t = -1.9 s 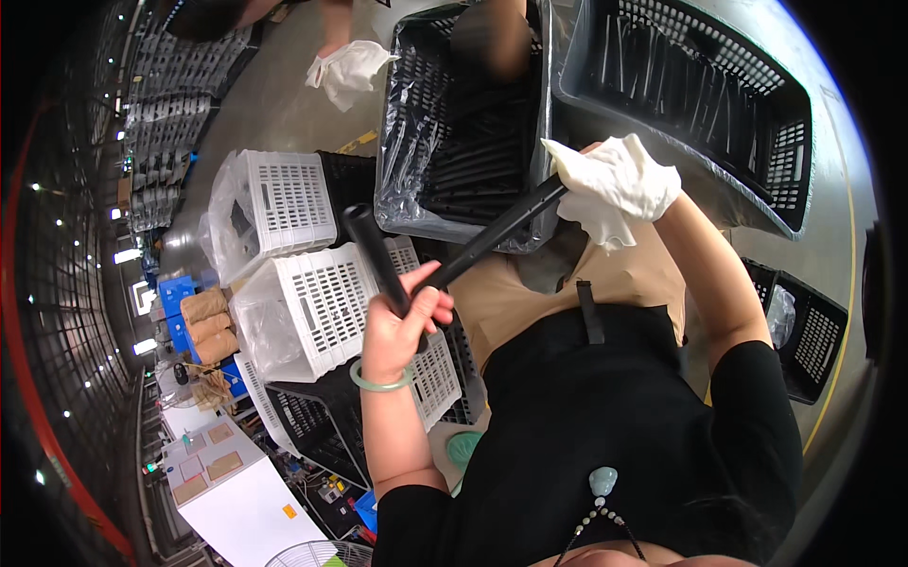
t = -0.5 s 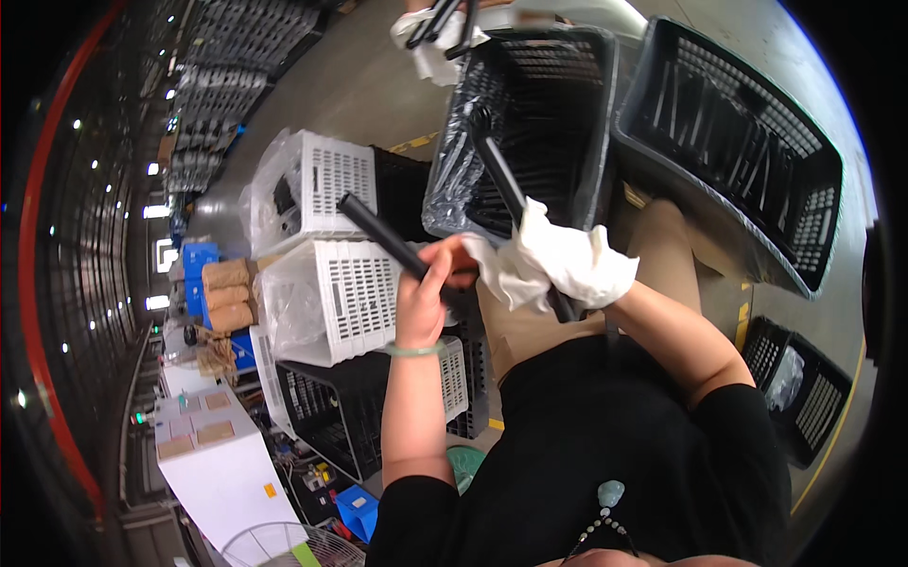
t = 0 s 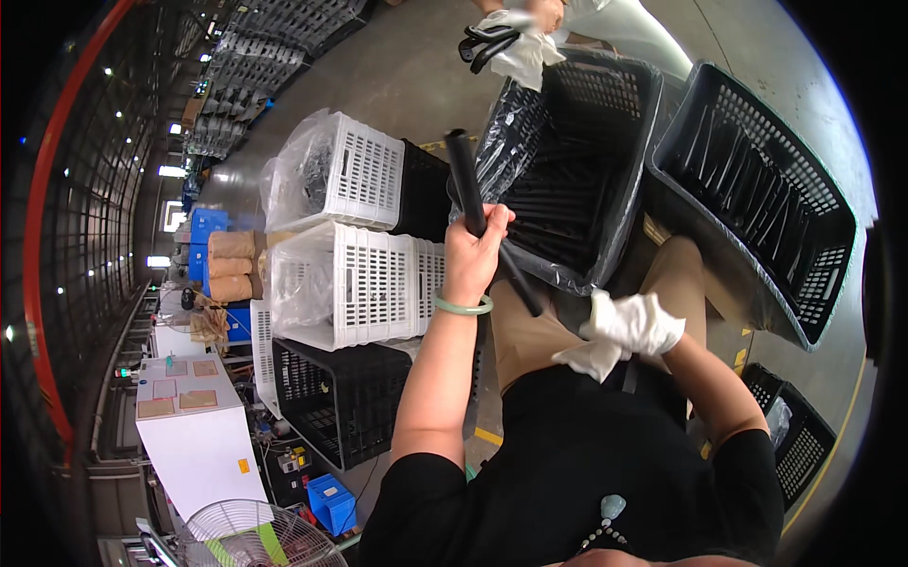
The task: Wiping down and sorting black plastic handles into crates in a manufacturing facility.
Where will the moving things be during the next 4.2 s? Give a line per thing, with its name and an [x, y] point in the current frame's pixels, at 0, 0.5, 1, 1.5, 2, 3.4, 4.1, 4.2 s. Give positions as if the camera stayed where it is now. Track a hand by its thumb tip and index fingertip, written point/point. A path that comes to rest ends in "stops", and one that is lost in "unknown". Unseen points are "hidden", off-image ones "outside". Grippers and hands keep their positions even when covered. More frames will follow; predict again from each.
white wiping cloth: [624, 327] [633, 225] [602, 255] [596, 295] [597, 199] [607, 273] [672, 223] [703, 197]
black plastic handle: [504, 262] [535, 252] [513, 195] [490, 207] [512, 260] [574, 293] [605, 307] [606, 308]
black plastic handle: [467, 187] [440, 285] [499, 269] [499, 248] [514, 343] [522, 248] [577, 285] [576, 286]
left hand: [508, 209]/[512, 218] [442, 255]/[436, 232] [512, 251]/[472, 207] [520, 222]/[515, 204] [479, 265]/[541, 269] [568, 242]/[555, 230] [614, 256]/[611, 231] [612, 254]/[611, 233]
right hand: [604, 318]/[602, 301] [616, 192]/[613, 182] [606, 198]/[566, 221] [557, 270]/[555, 253] [556, 182]/[554, 147] [563, 251]/[546, 216] [653, 177]/[637, 162] [689, 157]/[690, 133]

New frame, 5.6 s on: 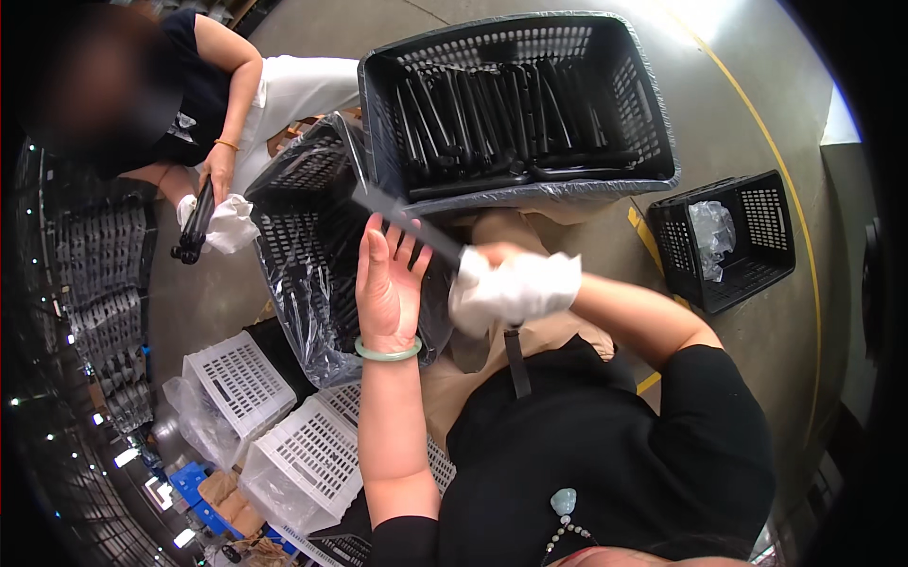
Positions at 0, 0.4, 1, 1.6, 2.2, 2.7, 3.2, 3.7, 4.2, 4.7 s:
white wiping cloth: [511, 289] [620, 116] [559, 264] [529, 275] [508, 280] [392, 332] [437, 339] [435, 369] [438, 376] [462, 360]
bunch of black plastic handles: hidden hidden hidden [381, 277] [352, 272] [347, 399] [385, 408] [404, 411] stops
black plastic handle: hidden hidden hidden hidden hidden [349, 376] [393, 387] [416, 396] [424, 396] [427, 392]
left hand: [372, 235]/[383, 214] [319, 318]/[322, 308] [369, 297]/[358, 278] [384, 303]/[370, 285] [370, 314]/[346, 301] [357, 447]/[381, 380] [397, 459]/[426, 395] [423, 453]/[428, 402] [430, 438]/[417, 401] [426, 434]/[419, 405]
right hand: [470, 268]/[471, 275] [557, 124]/[553, 112] [579, 198]/[538, 224] [519, 278]/[512, 262] [522, 292]/[487, 270] [365, 332]/[367, 331] [381, 352]/[389, 358] [389, 384]/[383, 387] [386, 364]/[381, 385] [418, 376]/[414, 385]

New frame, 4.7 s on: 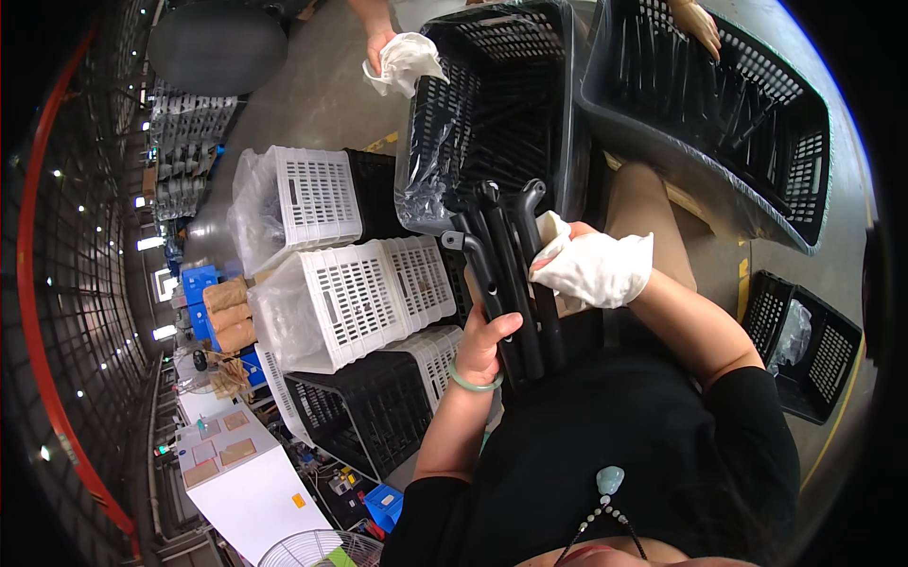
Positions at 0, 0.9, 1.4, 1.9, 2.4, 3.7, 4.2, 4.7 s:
white wiping cloth: [593, 265] [591, 270] [593, 268] [586, 278] [611, 214] [584, 244] [587, 234] [588, 209]
bunch of black plastic handles: [504, 286] [495, 290] [478, 294] [476, 335] [525, 342] [575, 358] [562, 346] [490, 324]
black plastic handle: [541, 276] [553, 275] [550, 277] [540, 283] [542, 272] [548, 277] [562, 274] [554, 272]
left hand: [516, 316]/[521, 286] [495, 325]/[521, 299] [501, 344]/[503, 291] [509, 394]/[511, 361] [524, 397]/[525, 365] [538, 388]/[545, 351] [538, 400]/[556, 353] [506, 394]/[518, 368]
right hand: [545, 254]/[531, 263] [549, 268]/[539, 274] [557, 274]/[541, 281] [548, 289]/[532, 273] [568, 204]/[555, 199] [554, 224]/[550, 229] [556, 226]/[553, 221] [551, 179]/[550, 188]

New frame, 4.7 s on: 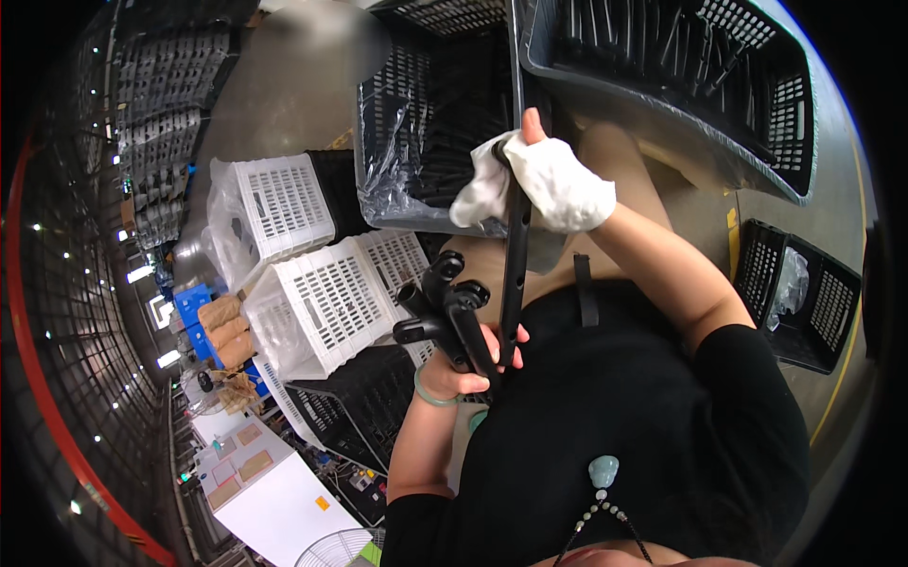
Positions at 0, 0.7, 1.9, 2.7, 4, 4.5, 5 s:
white wiping cloth: [545, 181] [526, 249] [553, 191] [528, 247] [540, 159] [638, 122] [571, 172]
bunch of black plastic handles: [454, 319] [456, 273] [491, 234] [473, 257] [413, 269] [481, 232] [491, 233]
black plastic handle: [515, 255] [490, 197] [519, 231] [485, 153] [505, 200] [655, 41] hidden
left hand: [482, 387]/[492, 358] [487, 323]/[496, 299] [531, 269]/[530, 255] [512, 289]/[490, 270] [490, 278]/[465, 262] [495, 244]/[508, 225] [515, 243]/[523, 223]
right hand: [498, 157]/[501, 165] [472, 243]/[473, 247] [490, 191]/[481, 185] [457, 217]/[462, 230] [508, 96]/[505, 147] [627, 88]/[627, 100] [526, 185]/[528, 184]

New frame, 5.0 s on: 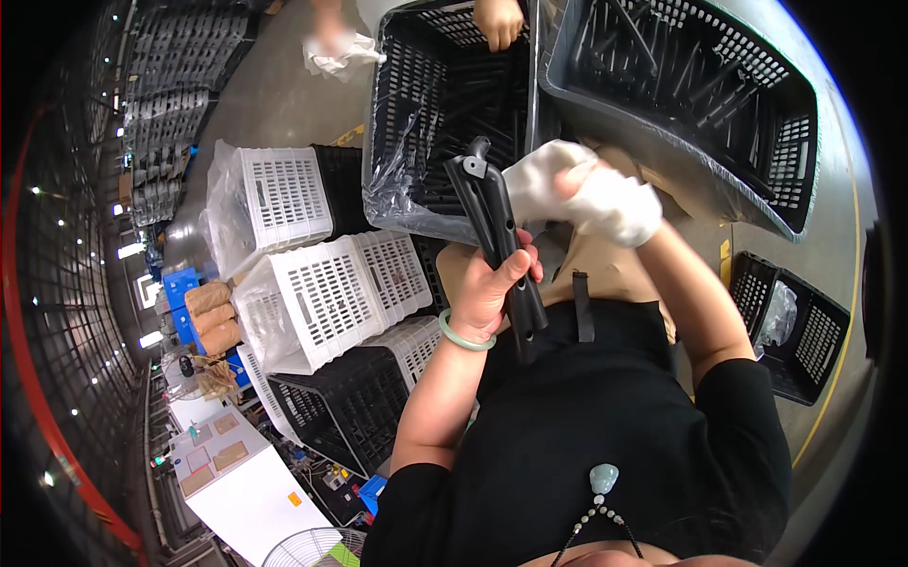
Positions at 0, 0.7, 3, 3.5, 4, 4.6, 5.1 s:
white wiping cloth: [585, 194] [562, 165] [578, 182] [550, 215] [554, 158] [588, 194] [553, 265]
bunch of black plastic handles: [499, 244] [507, 255] [499, 271] [500, 264] [506, 237] [472, 202] [407, 214]
left hand: [523, 256]/[530, 238] [535, 303]/[529, 283] [514, 316]/[527, 297] [522, 303]/[532, 299] [531, 285]/[537, 273] [492, 240]/[473, 222] [445, 215]/[458, 183]
right hand: [541, 202]/[541, 201] [537, 105]/[516, 141] [572, 120]/[529, 140] [509, 182]/[499, 187] [523, 120]/[527, 141] [520, 158]/[528, 165] [510, 245]/[510, 237]

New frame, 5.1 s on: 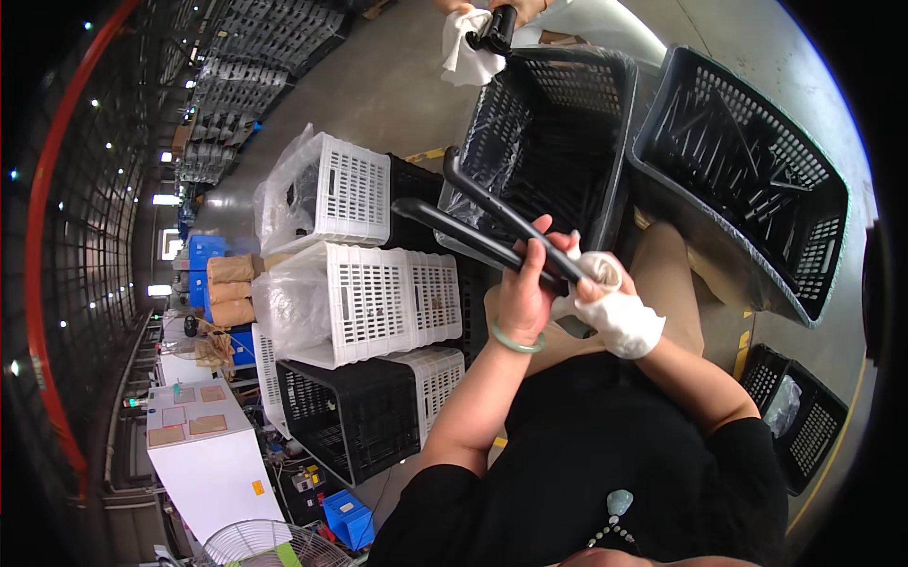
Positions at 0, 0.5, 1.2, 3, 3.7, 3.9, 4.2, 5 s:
white wiping cloth: [613, 309] [610, 222] [608, 188] [801, 260] [649, 270] [642, 261] [636, 257] [608, 281]
bunch of black plastic handles: [497, 234] [514, 261] [544, 279] hidden hidden hidden hidden hidden
bunch of black plastic handles: hidden hidden hidden hidden hidden hidden [530, 177] [553, 300]
left hand: [532, 244]/[545, 220] [527, 288]/[560, 277] [537, 323]/[567, 315] [487, 260]/[496, 260] [536, 264]/[551, 245] [552, 246]/[557, 243] [530, 194]/[524, 176] [581, 312]/[576, 306]
right hand: [581, 283]/[580, 277] [602, 205]/[590, 186] [651, 134]/[574, 132] [822, 226]/[792, 227] [677, 227]/[630, 241] [662, 211]/[609, 222] [665, 212]/[610, 231] [578, 245]/[566, 286]

